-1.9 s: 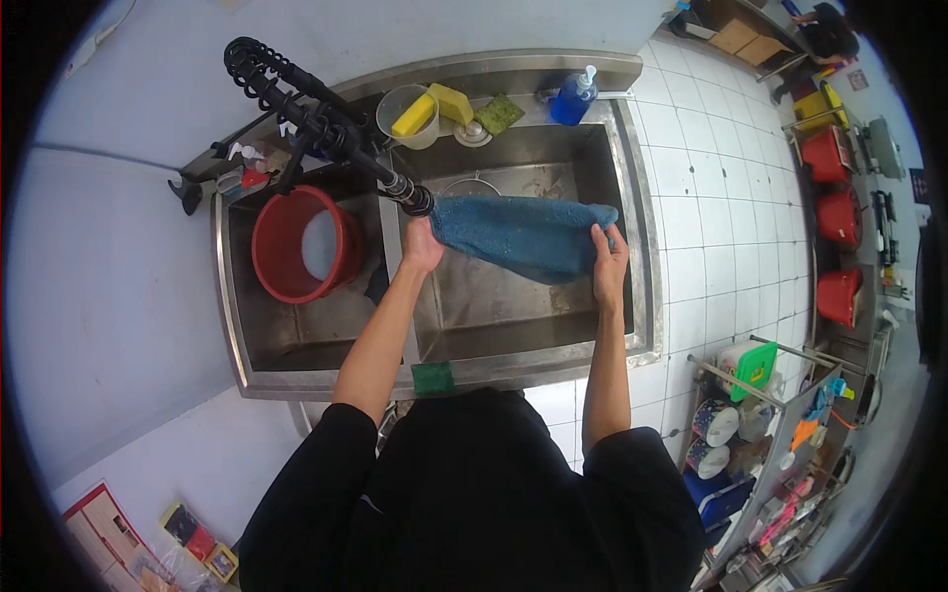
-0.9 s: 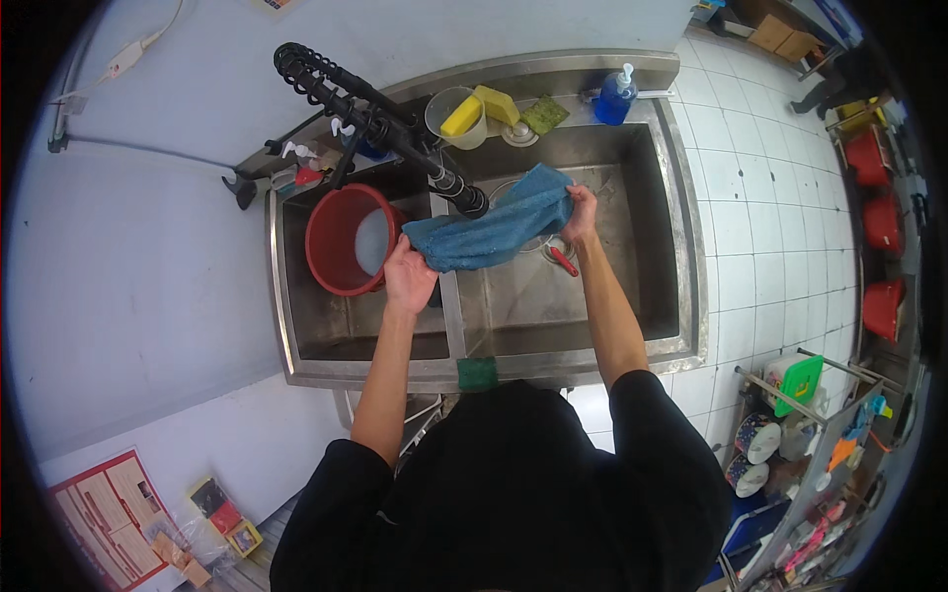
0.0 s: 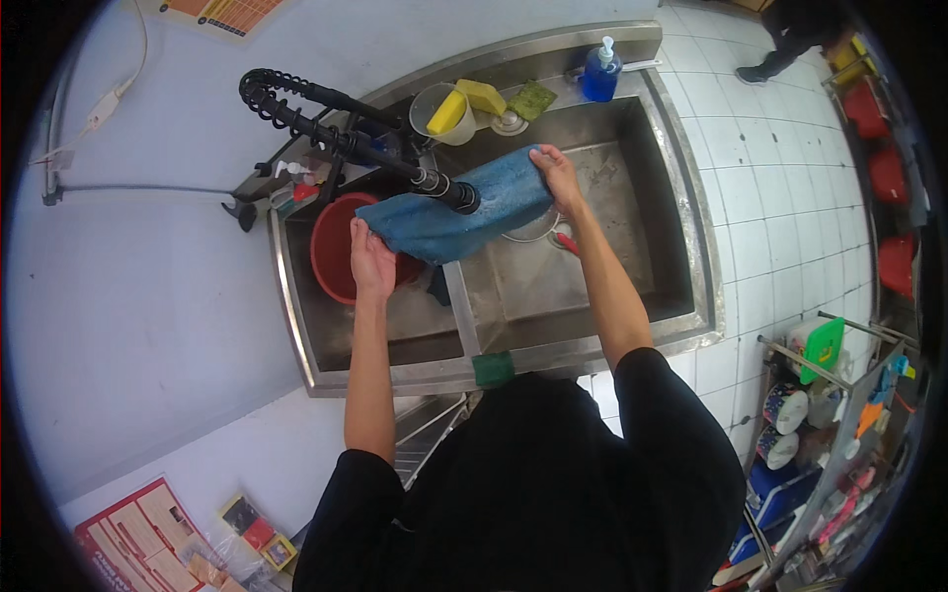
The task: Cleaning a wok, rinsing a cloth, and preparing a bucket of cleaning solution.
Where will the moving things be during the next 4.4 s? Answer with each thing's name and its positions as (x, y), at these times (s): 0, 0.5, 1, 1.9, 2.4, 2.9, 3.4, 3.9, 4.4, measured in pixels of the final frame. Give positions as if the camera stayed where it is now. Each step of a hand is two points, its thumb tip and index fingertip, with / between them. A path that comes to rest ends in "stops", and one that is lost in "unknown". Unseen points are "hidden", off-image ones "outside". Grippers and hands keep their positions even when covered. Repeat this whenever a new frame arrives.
blue cloth: (456, 219) (528, 183) (560, 190) (502, 200) (558, 172) (511, 186) (513, 199) (551, 173) (546, 165)
left hand: (362, 220)/(370, 210) (453, 193)/(485, 190) (482, 203)/(501, 201) (412, 200)/(431, 193) (455, 181)/(463, 184) (426, 181)/(447, 184) (425, 200)/(452, 205) (452, 160)/(473, 173) (447, 159)/(463, 176)
right hand: (532, 153)/(530, 151) (580, 139)/(576, 139) (636, 139)/(632, 140) (574, 152)/(573, 151) (636, 119)/(632, 114) (586, 148)/(583, 146) (588, 148)/(586, 146) (639, 112)/(637, 109) (637, 112)/(634, 108)

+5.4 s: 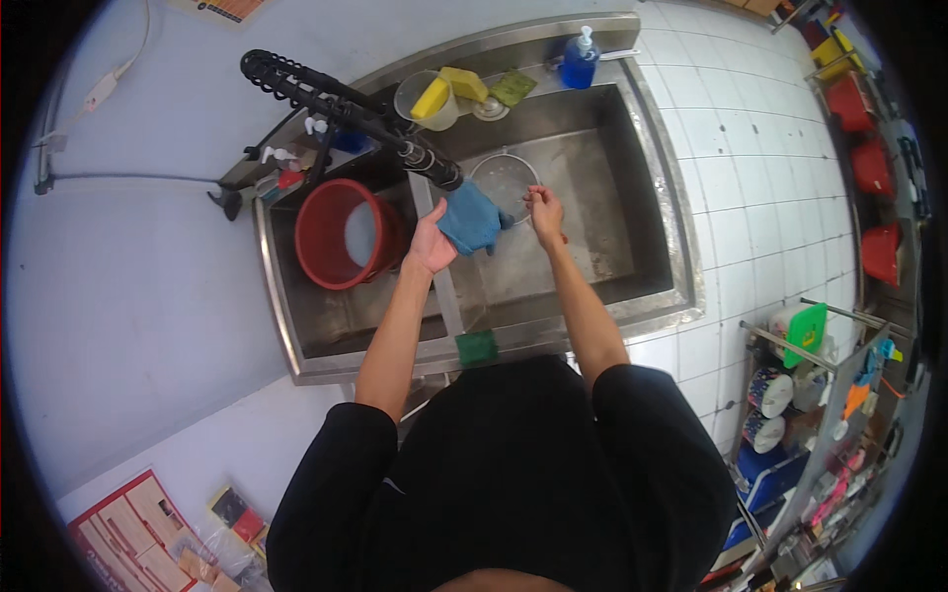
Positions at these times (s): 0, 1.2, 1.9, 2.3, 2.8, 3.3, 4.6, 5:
blue cloth: (471, 218) (519, 199) (449, 194) (439, 192) (474, 184) (472, 194) (456, 193) (533, 175)
left hand: (443, 198)/(468, 196) (452, 192)/(470, 191) (373, 184)/(398, 180) (362, 174)/(384, 170) (386, 180)/(408, 178) (389, 187)/(411, 185) (362, 165)/(385, 163) (484, 185)/(508, 183)
right hand: (530, 193)/(524, 190) (559, 170)/(554, 173) (520, 158)/(512, 162) (509, 148)/(500, 152) (538, 146)/(528, 148) (532, 156)/(523, 158) (530, 148)/(521, 152) (548, 138)/(540, 142)

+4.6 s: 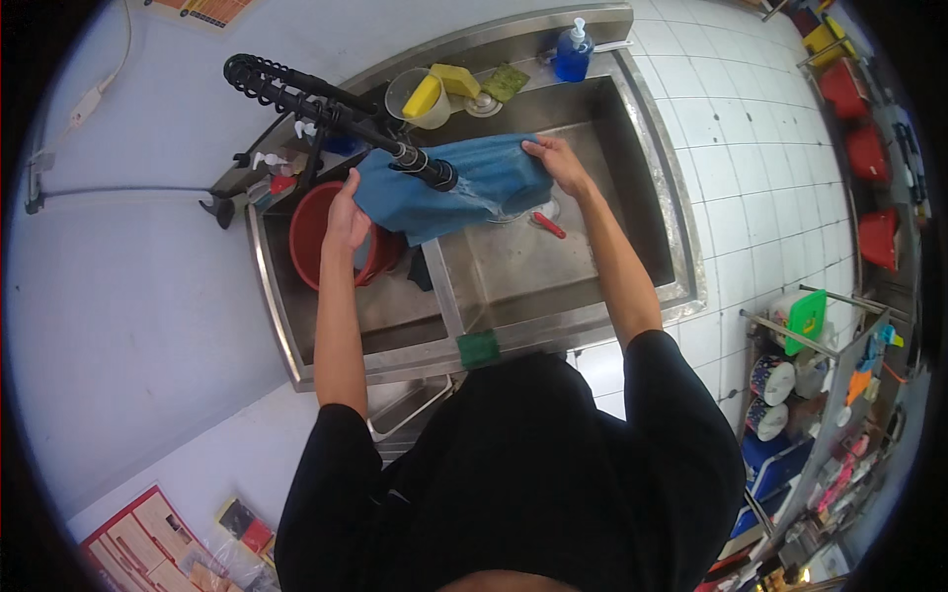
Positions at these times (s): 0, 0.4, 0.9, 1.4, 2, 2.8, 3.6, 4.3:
blue cloth: (452, 192) (530, 172) (548, 158) (489, 177) (439, 192) (523, 161) (480, 167) (480, 175)
left hand: (354, 166)/(378, 163) (479, 183)/(503, 180) (467, 171)/(487, 169) (405, 170)/(418, 176) (372, 184)/(379, 179) (432, 152)/(436, 145) (390, 168)/(395, 156) (384, 165)/(392, 158)
right hand: (525, 145)/(517, 148) (545, 134)/(537, 138) (608, 121)/(599, 118) (569, 136)/(570, 122) (505, 178)/(506, 150) (590, 130)/(587, 104) (546, 149)/(547, 127) (548, 160)/(549, 133)

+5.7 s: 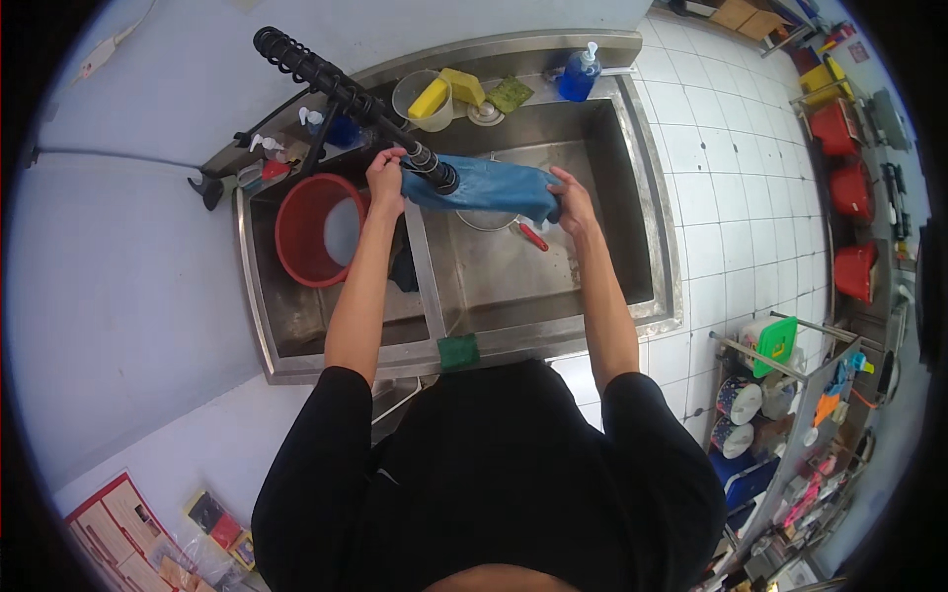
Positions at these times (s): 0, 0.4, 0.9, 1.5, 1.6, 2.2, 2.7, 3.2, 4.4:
blue cloth: (483, 186) (525, 179) (519, 195) (474, 193) (463, 198) (419, 210) (474, 201) (358, 210) (342, 230)
blue cloth: (403, 269) (403, 269) (403, 269) (403, 269) (403, 269) (403, 269) (403, 269) (403, 269) (405, 248)
left hand: (399, 156)/(405, 150) (437, 159)/(442, 157) (433, 189)/(419, 172) (403, 159)/(388, 135) (400, 159)/(388, 138) (369, 192)/(378, 180) (454, 191)/(469, 189) (345, 205)/(350, 209) (408, 254)/(401, 251)
right hand: (546, 189)/(548, 170) (593, 174)/(594, 151) (581, 175)/(582, 151) (535, 200)/(534, 182) (523, 203)/(519, 190) (483, 179)/(466, 182) (490, 161)/(466, 169) (513, 200)/(500, 200) (533, 279)/(528, 278)

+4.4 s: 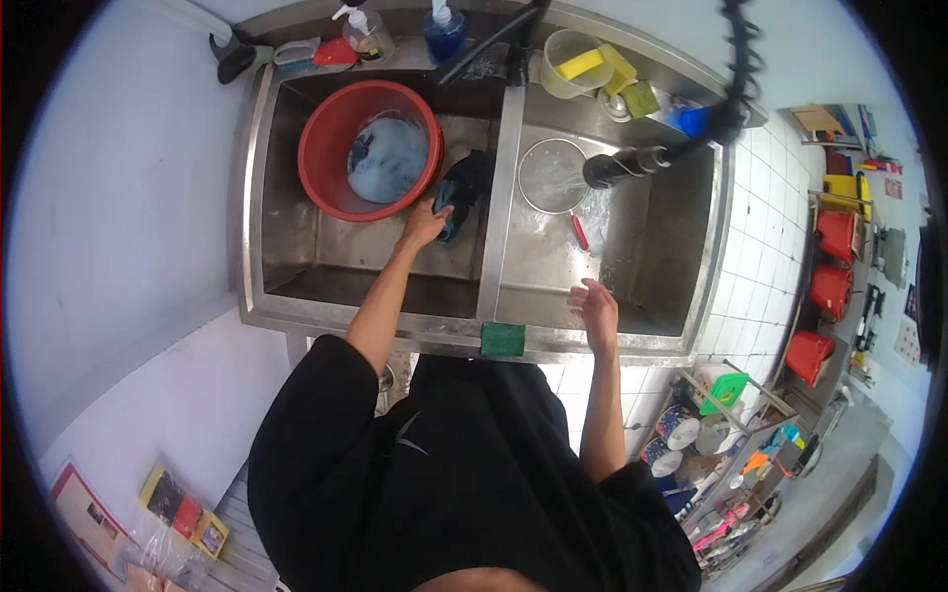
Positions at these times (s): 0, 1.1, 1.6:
blue cloth: (455, 204) (617, 210) (627, 204)
left hand: (451, 210)/(438, 202) (555, 163)/(564, 163) (540, 142)/(549, 136)
right hand: (593, 286)/(583, 281) (653, 208)/(655, 211) (675, 229)/(678, 234)

